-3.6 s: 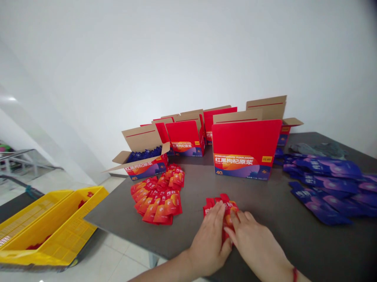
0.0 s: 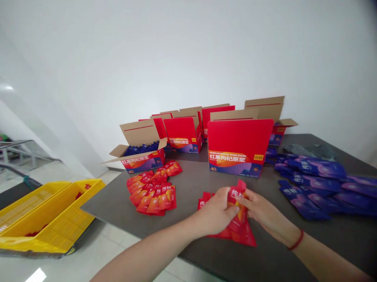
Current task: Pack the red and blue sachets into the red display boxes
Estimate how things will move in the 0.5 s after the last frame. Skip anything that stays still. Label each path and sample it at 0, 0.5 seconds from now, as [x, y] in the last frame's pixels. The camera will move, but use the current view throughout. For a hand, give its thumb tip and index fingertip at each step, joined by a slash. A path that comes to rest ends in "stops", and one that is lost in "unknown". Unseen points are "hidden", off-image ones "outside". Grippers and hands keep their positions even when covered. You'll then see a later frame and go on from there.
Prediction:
bunch of red sachets: [233, 217] [222, 217]
left hand: [233, 205]/[233, 190] [202, 211]/[201, 205]
right hand: [236, 196]/[232, 195] [239, 213]/[236, 195]

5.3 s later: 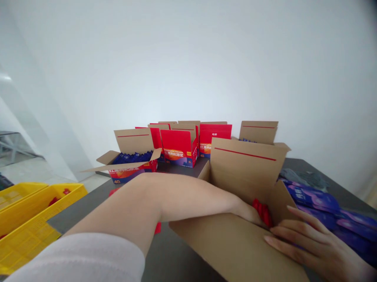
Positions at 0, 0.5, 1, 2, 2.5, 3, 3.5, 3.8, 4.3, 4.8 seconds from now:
red display box: [244, 213] [245, 214] [245, 188] stops
bunch of red sachets: hidden hidden [145, 221] [195, 263] [195, 264] [198, 258] [206, 270] [199, 271] [197, 268] [199, 258]
right hand: [294, 250]/[267, 240] [298, 247]/[277, 227] unknown

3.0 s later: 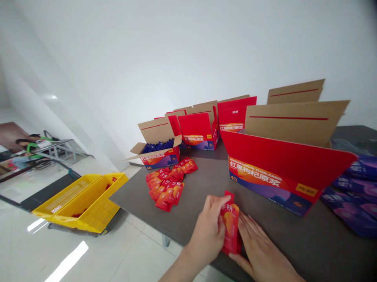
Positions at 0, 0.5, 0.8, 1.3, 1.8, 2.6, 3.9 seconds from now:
bunch of red sachets: [230, 226] [239, 236] [233, 236] [230, 234] [231, 226] [234, 236] [234, 232]
left hand: [217, 222]/[231, 200] [226, 230]/[238, 215] [183, 197]/[178, 188] [182, 195]/[181, 189] [260, 249]/[246, 222] [186, 205]/[175, 189] [194, 194]/[194, 190]
right hand: [233, 250]/[233, 219] [239, 250]/[234, 218] [239, 251]/[233, 217] [238, 248]/[232, 215] [258, 244]/[240, 218] [247, 251]/[236, 224] [245, 267]/[228, 235]

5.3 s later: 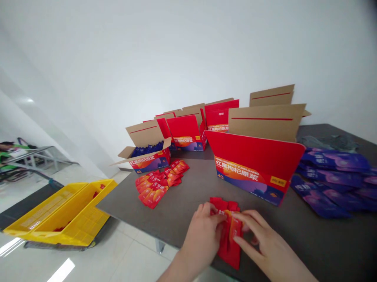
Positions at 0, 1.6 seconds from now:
bunch of red sachets: [228, 230] [219, 199]
left hand: [220, 227]/[224, 216] [228, 207]/[212, 178]
right hand: [239, 237]/[231, 219] [292, 178]/[338, 142]

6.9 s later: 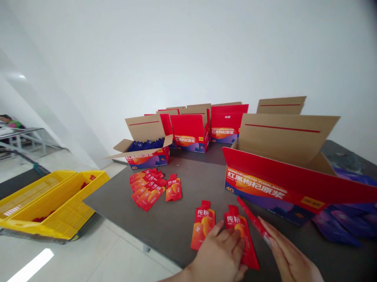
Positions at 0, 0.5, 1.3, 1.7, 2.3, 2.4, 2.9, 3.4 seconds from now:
bunch of red sachets: [233, 233] [240, 235] [239, 234] [238, 232] [239, 233] [240, 232] [234, 234] [232, 232]
red sachet: [174, 188] [174, 188] [174, 188] [177, 188] [222, 225] [222, 226] [219, 236] [219, 233]
left hand: [248, 268]/[243, 240] [202, 249]/[208, 221] [215, 242]/[226, 224] [187, 199]/[181, 186] [222, 255]/[231, 218] [220, 255]/[232, 220] [149, 196]/[146, 189] [210, 222]/[206, 219]
right hand: [270, 242]/[259, 223] [249, 262]/[242, 239] [244, 259]/[238, 239] [242, 259]/[236, 237] [247, 259]/[238, 237] [246, 258]/[238, 238] [248, 260]/[238, 236] [243, 257]/[237, 235]

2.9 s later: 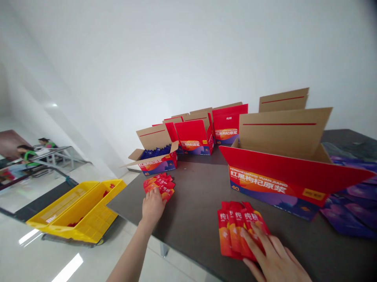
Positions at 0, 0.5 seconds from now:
left hand: [162, 198]/[158, 192] [217, 219]/[214, 217]

